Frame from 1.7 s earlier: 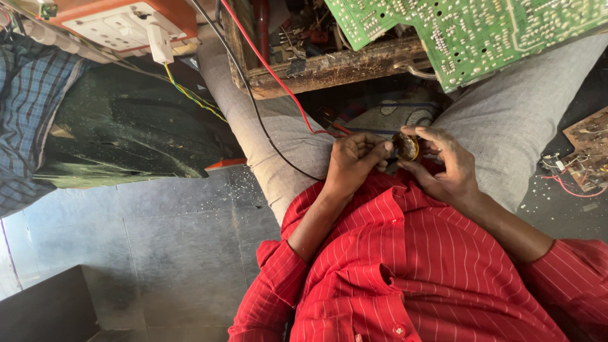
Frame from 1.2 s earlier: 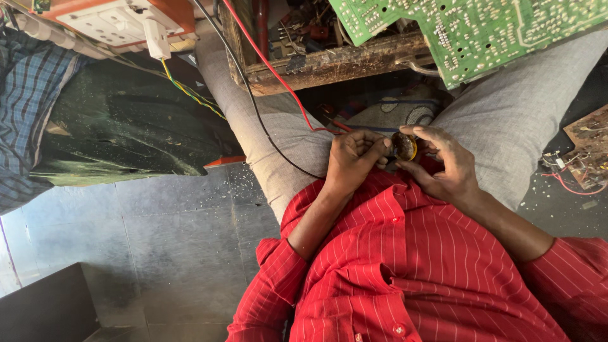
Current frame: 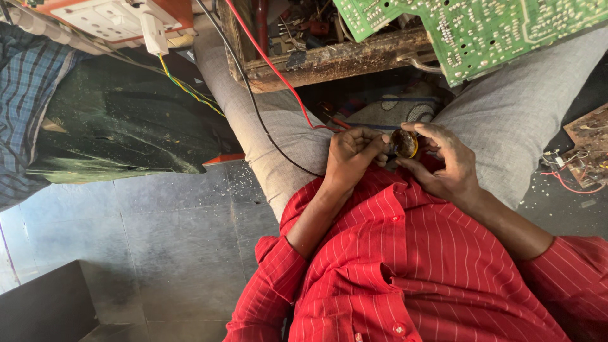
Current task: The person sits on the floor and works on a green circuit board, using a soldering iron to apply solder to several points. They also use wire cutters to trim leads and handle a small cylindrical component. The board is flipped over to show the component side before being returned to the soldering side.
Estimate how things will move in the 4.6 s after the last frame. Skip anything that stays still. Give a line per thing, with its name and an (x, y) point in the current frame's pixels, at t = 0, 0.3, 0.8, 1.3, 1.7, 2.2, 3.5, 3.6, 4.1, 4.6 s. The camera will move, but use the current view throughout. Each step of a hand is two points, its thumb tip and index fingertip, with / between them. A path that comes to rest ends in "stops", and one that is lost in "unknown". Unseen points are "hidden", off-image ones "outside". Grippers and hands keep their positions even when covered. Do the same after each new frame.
small round yellow flux tin: (405, 143) (404, 144) (404, 144) outside outside outside stops
left hand: (385, 139)/(385, 140) (385, 138)/(386, 139) (383, 138)/(384, 137) (374, 123)/(376, 124) (369, 28)/(367, 29) outside outside outside outside outside
right hand: (400, 160)/(419, 124) (399, 163)/(416, 126) (399, 162)/(416, 125) (581, 126)/outside outside outside (512, 75)/(537, 53) (512, 74)/(537, 54) (507, 76)/(532, 56) (504, 78)/(529, 56)

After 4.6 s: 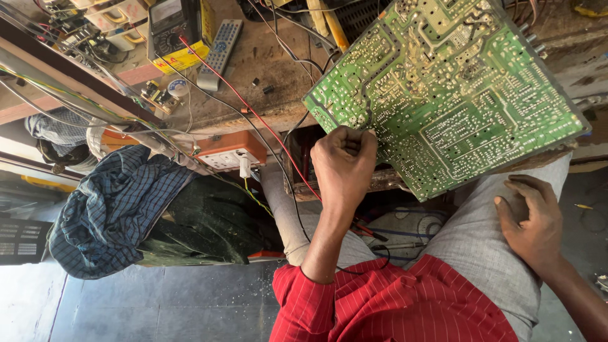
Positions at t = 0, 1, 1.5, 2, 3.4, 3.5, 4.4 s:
green-handled wire cutters: hidden hidden hidden hidden (503, 229) (461, 241) (415, 234)
left hand: (368, 131)/(364, 147) (370, 127)/(364, 135) (373, 132)/(366, 140) (355, 119)/(355, 126) (384, 214)/(388, 213) (393, 217)/(401, 212) (396, 210)/(399, 209)
right hand: (496, 200)/(510, 185) (497, 201)/(510, 187) (497, 201)/(509, 184) (516, 199)/(522, 194) (496, 256)/(472, 229) (464, 254)/(447, 250) (413, 249)/(407, 254)

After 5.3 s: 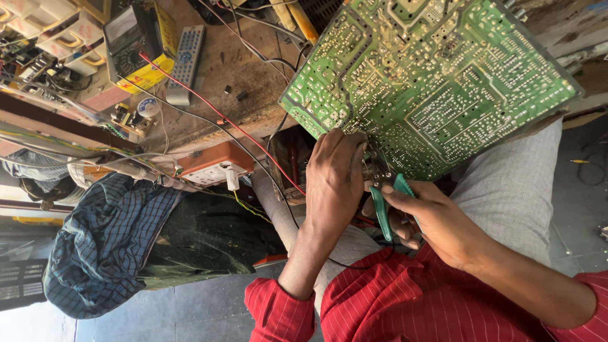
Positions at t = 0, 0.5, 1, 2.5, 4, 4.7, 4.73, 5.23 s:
left hand: (360, 148)/(359, 137) (359, 149)/(359, 137) (352, 162)/(361, 138) (345, 148)/(345, 140) (353, 148)/(368, 128) (355, 145)/(374, 129) (355, 146)/(374, 129) (351, 141)/(374, 126)
right hand: (390, 188)/(388, 203) (385, 188)/(378, 203) (382, 189)/(374, 214) (368, 205)/(362, 199) (384, 190)/(371, 206) (381, 184)/(366, 206) (381, 184)/(366, 206) (380, 182)/(370, 209)

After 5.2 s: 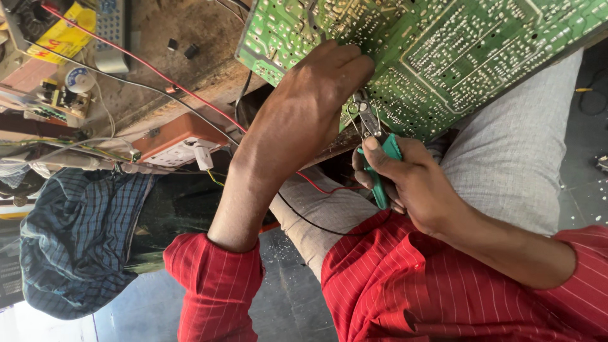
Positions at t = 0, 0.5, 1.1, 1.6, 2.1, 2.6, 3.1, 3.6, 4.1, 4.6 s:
green circuit board: (423, 38) (423, 38) (423, 38) (423, 38) (423, 38) outside (451, 0) (323, 134) (276, 61) (283, 70)
green-handled wire cutters: (375, 143) hidden hidden hidden hidden hidden hidden (490, 17) stops
left hand: (335, 94)/(361, 72) (295, 115)/(288, 114) (331, 158)/(342, 141) (379, 157)/(383, 126) (406, 184)/(415, 111) outside outside (59, 66)/(108, 21) (121, 39)/outside (135, 48)/(156, 10)
right hand: (373, 141)/(364, 172) (506, 76)/(509, 88) outside (464, 155)/(453, 130) (432, 159)/(428, 136) (523, 18)/outside (539, 41)/outside (421, 294)/(431, 281) (291, 222)/(287, 212) (415, 99)/(414, 87)

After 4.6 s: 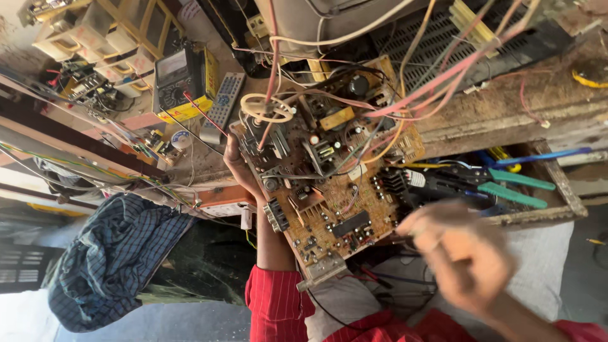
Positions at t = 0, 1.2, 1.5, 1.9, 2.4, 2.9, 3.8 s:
green circuit board: (328, 171) (349, 164) (348, 164) (348, 166) (349, 165) (352, 164) (355, 162)
left hand: (230, 135)/(253, 114) (248, 124)/(260, 111) (247, 127)/(259, 113) (245, 128)/(257, 112) (246, 127)/(258, 111) (247, 126)/(261, 111) (253, 130)/(262, 108)
right hand: (426, 234)/(426, 226) (422, 137)/(414, 129) (424, 137)/(416, 131) (431, 135)/(427, 131) (434, 141)/(420, 131) (438, 137)/(417, 123) (431, 133)/(414, 120)

